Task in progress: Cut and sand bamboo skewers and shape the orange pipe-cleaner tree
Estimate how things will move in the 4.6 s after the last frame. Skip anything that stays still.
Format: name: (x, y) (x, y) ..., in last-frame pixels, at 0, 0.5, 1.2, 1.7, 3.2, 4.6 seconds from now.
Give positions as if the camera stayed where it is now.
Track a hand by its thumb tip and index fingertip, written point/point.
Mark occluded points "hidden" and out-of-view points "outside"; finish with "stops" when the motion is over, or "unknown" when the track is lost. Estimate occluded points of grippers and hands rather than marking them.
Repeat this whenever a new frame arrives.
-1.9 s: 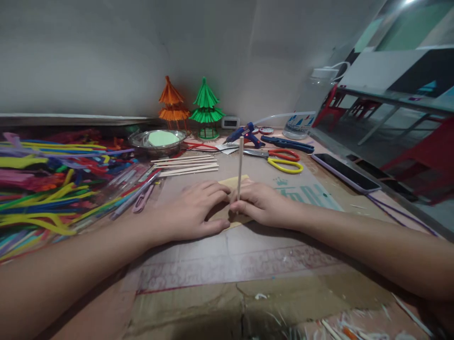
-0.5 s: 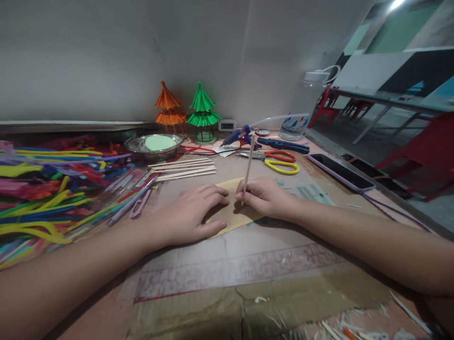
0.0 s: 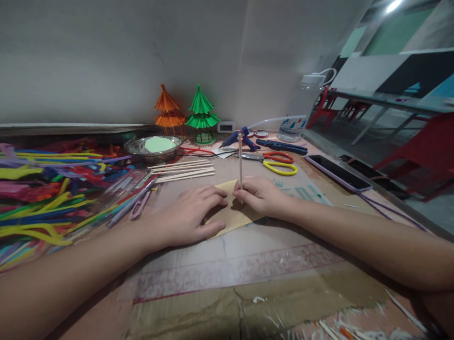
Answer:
bamboo skewer: (240, 166) (241, 171) (252, 177) (245, 175) (242, 173) (239, 182)
right hand: (232, 195)/(236, 204) (231, 198)/(234, 208) (229, 198)/(233, 209) (230, 200)/(231, 211) stops

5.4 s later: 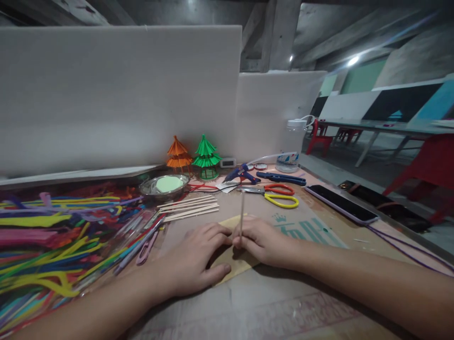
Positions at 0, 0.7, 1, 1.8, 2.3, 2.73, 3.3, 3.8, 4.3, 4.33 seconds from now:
bamboo skewer: (242, 217) (237, 222) (255, 202) (258, 202) (251, 197) (248, 206) stops
bamboo skewer: (192, 214) (192, 214) (192, 214) (192, 214) (192, 214) (198, 214) (204, 237) (256, 200) stops
left hand: (228, 270)/(232, 250) (228, 268)/(232, 252) (228, 268)/(232, 248) (228, 267)/(232, 248) (193, 215)/(193, 218) (189, 216)/(190, 222) (216, 267)/(241, 260) (219, 239)/(224, 236) (222, 244)/(226, 240) (222, 245)/(226, 239)
right hand: (233, 243)/(235, 253) (232, 245)/(235, 255) (241, 216)/(245, 228) (253, 203)/(255, 211) (257, 204)/(258, 205) (261, 194)/(259, 193) (236, 249)/(240, 257) (249, 202)/(251, 214) (246, 205)/(249, 215) (245, 206)/(249, 215)

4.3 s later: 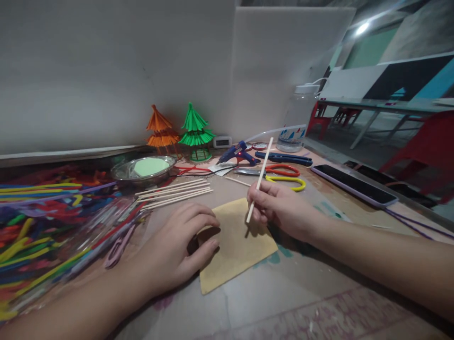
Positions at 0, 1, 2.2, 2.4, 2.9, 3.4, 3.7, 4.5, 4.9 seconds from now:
bamboo skewer: (260, 180) (259, 193) (253, 186) (259, 185) (261, 201) (255, 185) (256, 186) (257, 191) (264, 201)
left hand: (215, 240)/(220, 232) (217, 253)/(223, 229) (220, 250)/(223, 223) (221, 250)/(226, 223) (221, 251)/(230, 226) (222, 251)/(229, 226) (221, 251)/(230, 225) stops
right hand: (245, 191)/(249, 201) (241, 220)/(243, 228) (240, 205)/(244, 209) (244, 216)/(249, 222) (238, 222)/(242, 230) (237, 203)/(244, 212) (236, 206)/(243, 215) (241, 213)/(241, 220) (247, 229)/(238, 232)

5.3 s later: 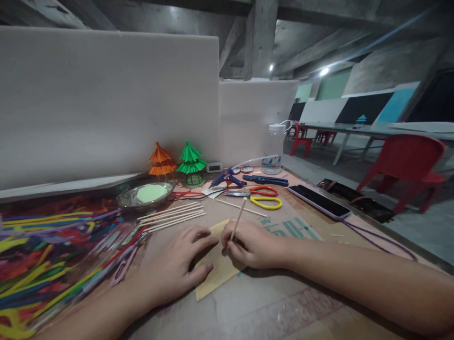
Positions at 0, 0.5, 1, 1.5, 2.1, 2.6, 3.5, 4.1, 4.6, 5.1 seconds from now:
bamboo skewer: (238, 221) (236, 212) (241, 221) (240, 226) (242, 229) (224, 222) (241, 230) (233, 215) stops
left hand: (208, 264)/(219, 243) (211, 263)/(218, 242) (209, 254)/(209, 253) (202, 252)/(203, 258) (201, 251)/(203, 258) (195, 251)/(195, 259) (207, 258)/(202, 262) (215, 267)/(219, 242) stops
right hand: (229, 244)/(224, 245) (227, 223)/(227, 227) (222, 241)/(220, 237) (223, 241)/(226, 236) (222, 243)/(224, 239) (241, 196)/(238, 204) (223, 241)/(220, 243) (221, 242)/(221, 247) (221, 240)/(221, 247) (220, 244)/(221, 252)

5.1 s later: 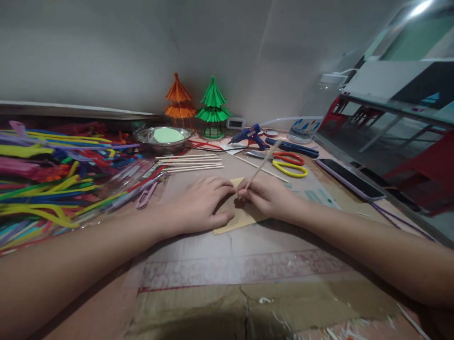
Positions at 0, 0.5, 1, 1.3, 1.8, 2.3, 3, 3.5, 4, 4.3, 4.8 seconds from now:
bamboo skewer: (259, 169) (262, 174) (257, 172) (257, 171) (269, 179) (274, 162) (268, 168) (274, 152) (269, 159) (263, 156) (269, 161)
right hand: (242, 196)/(240, 203) (241, 195)/(240, 203) (240, 198)/(239, 207) (240, 200)/(239, 210) (240, 202)/(239, 212) (248, 181)/(250, 187) (261, 176)/(260, 180) (255, 176)/(256, 182) (249, 180)/(250, 187) stops

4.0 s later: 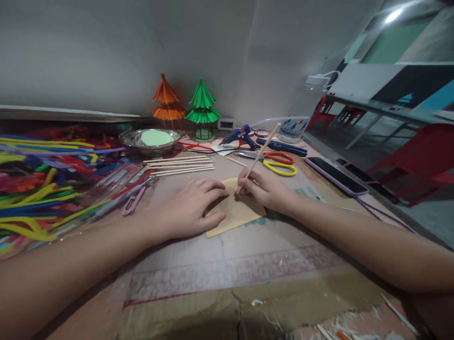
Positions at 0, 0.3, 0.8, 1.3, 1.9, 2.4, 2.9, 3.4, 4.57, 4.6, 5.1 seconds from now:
bamboo skewer: (258, 159) (252, 156) (257, 160) (252, 165) (260, 151) (262, 149) (247, 167) (240, 169) (235, 175) stops
right hand: (238, 180)/(240, 187) (238, 177)/(240, 183) (239, 179)/(239, 186) (238, 180)/(238, 188) (243, 169)/(243, 177) (247, 160)/(247, 172) (237, 184)/(237, 190) (233, 185)/(231, 187) (233, 189)/(229, 192) stops

